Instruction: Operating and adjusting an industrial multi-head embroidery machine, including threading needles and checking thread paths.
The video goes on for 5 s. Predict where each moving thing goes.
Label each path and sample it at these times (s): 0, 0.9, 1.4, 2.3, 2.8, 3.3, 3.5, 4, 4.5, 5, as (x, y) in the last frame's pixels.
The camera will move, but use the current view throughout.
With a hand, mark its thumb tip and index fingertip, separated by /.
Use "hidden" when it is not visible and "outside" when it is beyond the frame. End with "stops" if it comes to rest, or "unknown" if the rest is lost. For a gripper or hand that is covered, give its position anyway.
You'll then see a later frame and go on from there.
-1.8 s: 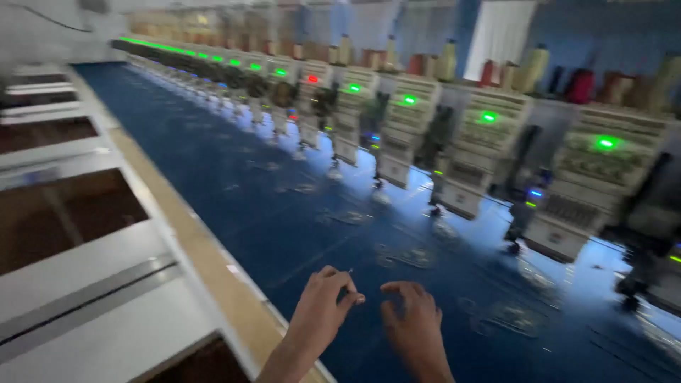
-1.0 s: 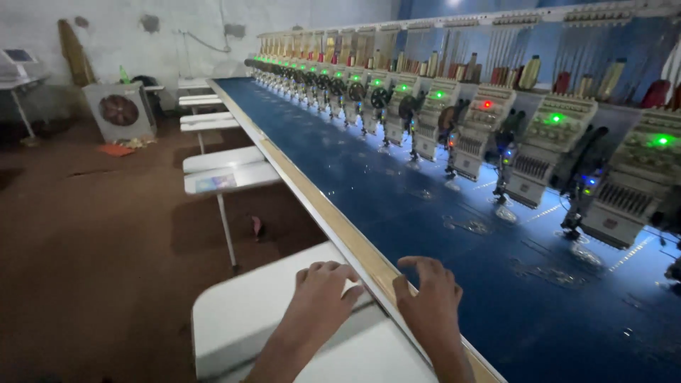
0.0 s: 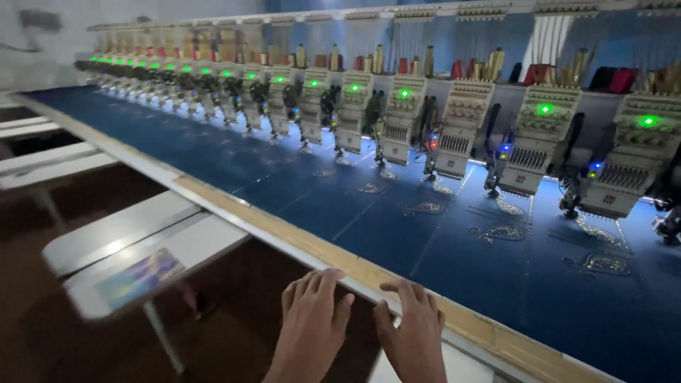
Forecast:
thin pale embroidery thread: hidden hidden hidden (485, 200) (483, 212) (486, 213) (487, 214) (489, 218) (483, 216) (485, 210)
left hand: (351, 294)/(346, 276) (409, 264)/(410, 258) (477, 204)/(479, 198) (488, 196)/(491, 200) (482, 214)/(482, 218) (485, 213)/(484, 218) (485, 218)/(483, 221) (485, 207)/(492, 208) (485, 217)/(484, 220) (482, 210)/(483, 213)
right hand: (382, 299)/(381, 290) (432, 298)/(433, 289) (492, 219)/(492, 218) (491, 218)/(489, 221) (490, 204)/(487, 204) (495, 207)/(493, 209) (497, 207)/(494, 207) (488, 227)/(488, 231) (479, 221)/(480, 203) (491, 209)/(488, 209)

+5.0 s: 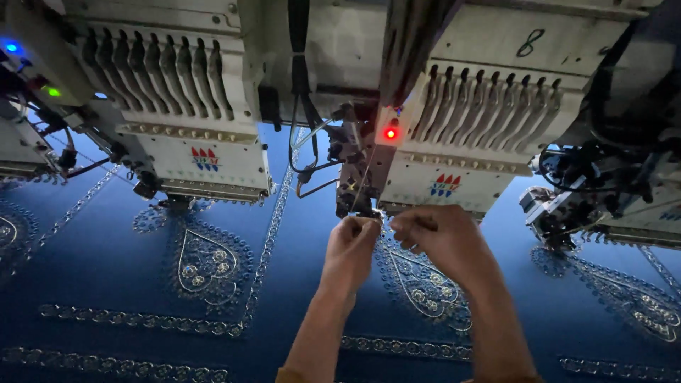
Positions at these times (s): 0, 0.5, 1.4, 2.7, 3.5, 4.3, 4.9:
thin pale embroidery thread: (385, 223) (393, 214) (398, 212) (371, 262) (371, 277) (375, 252) (382, 255)
left hand: (375, 224)/(379, 230) (379, 215)/(388, 232) (388, 218)/(394, 227) (369, 304)/(360, 294) (369, 246)/(374, 243) (360, 260)/(370, 257) (368, 260)/(385, 263)
right hand: (402, 223)/(391, 215) (403, 202)/(400, 200) (411, 195)/(410, 197) (383, 263)/(376, 261) (373, 320)/(370, 321) (380, 249)/(380, 248) (387, 251)/(384, 247)

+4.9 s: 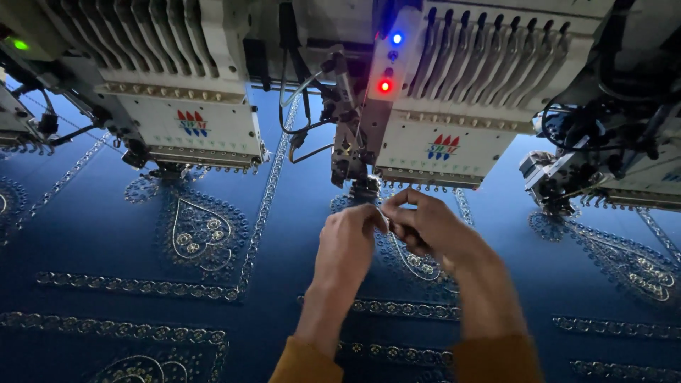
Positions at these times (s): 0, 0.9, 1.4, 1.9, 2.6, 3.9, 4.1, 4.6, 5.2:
thin pale embroidery thread: (383, 215) (364, 219) (367, 204) (373, 205) (366, 212) (370, 197) stops
left hand: (368, 220)/(386, 223) (365, 229)/(367, 227) (352, 191)/(354, 200) (362, 197)/(372, 215) (351, 198)/(356, 209) (345, 195)/(349, 210) (344, 194)/(348, 210) (344, 195)/(346, 210) (352, 200)/(356, 198)
right hand: (388, 211)/(385, 207) (366, 200)/(360, 243) (379, 207)/(372, 208) (384, 209)/(378, 205) (373, 208)/(365, 208) (386, 191)/(386, 194) stops

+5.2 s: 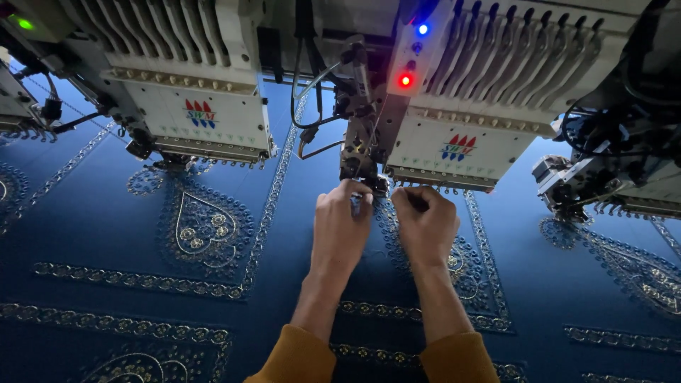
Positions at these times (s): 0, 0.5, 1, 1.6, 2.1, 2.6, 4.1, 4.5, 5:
thin pale embroidery thread: (384, 194) (394, 184) (396, 191) (311, 194) (358, 203) (362, 206) (386, 212) (385, 205) (396, 196)
left hand: (364, 198)/(369, 195) (388, 181)/(393, 171) (384, 198)/(385, 193) (217, 204)/(222, 192) (331, 222)/(326, 232) (343, 231)/(336, 244) (390, 318)/(396, 309) (349, 285)/(347, 284) (353, 340)/(351, 341)
right hand: (396, 189)/(399, 191) (402, 186)/(403, 185) (428, 193)/(413, 183) (400, 208)/(395, 192) (399, 200)/(390, 185) (403, 198)/(399, 181) (387, 196)/(385, 192) (395, 191)/(396, 184) (399, 191)/(394, 181)

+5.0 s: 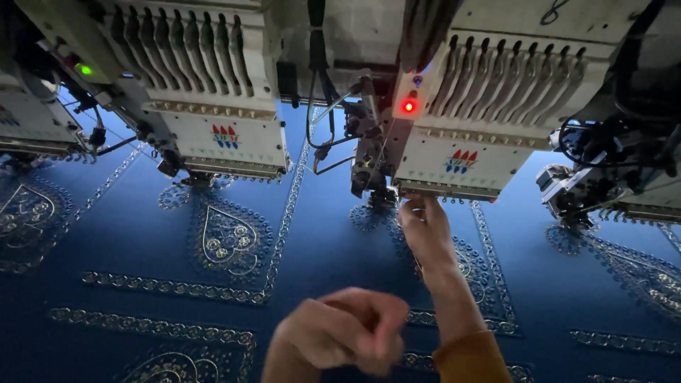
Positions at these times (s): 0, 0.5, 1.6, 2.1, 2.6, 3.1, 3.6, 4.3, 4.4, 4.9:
thin pale embroidery thread: (401, 213) (412, 206) (421, 201) (423, 199) hidden hidden hidden hidden hidden hidden
left hand: (364, 343)/(362, 343) (404, 359)/(412, 355) (383, 290)/(382, 291) (382, 284)/(378, 285) (374, 260)/(367, 268) (355, 247)/(351, 265) outside unknown
right hand: (405, 205)/(400, 196) (430, 203)/(429, 205) (453, 194)/(446, 203) (448, 203)/(455, 197) (459, 219)/(459, 213) (450, 240)/(448, 244) outside unknown

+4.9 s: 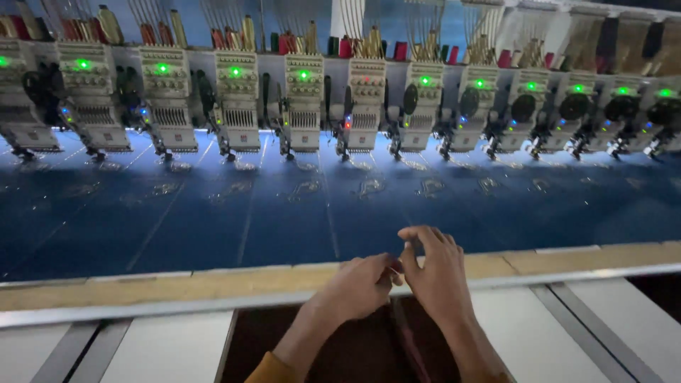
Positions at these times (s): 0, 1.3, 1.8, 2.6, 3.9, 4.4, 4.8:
left hand: (384, 277)/(398, 274) outside/(246, 341) outside outside/(245, 372) (190, 266)/(182, 243) (201, 256)/(197, 241) (243, 264)/(239, 253)
right hand: (407, 247)/(401, 236) outside/(308, 350) outside (300, 379)/(304, 347) (222, 269)/(232, 252) (225, 260)/(232, 248) (253, 263)/(257, 255)

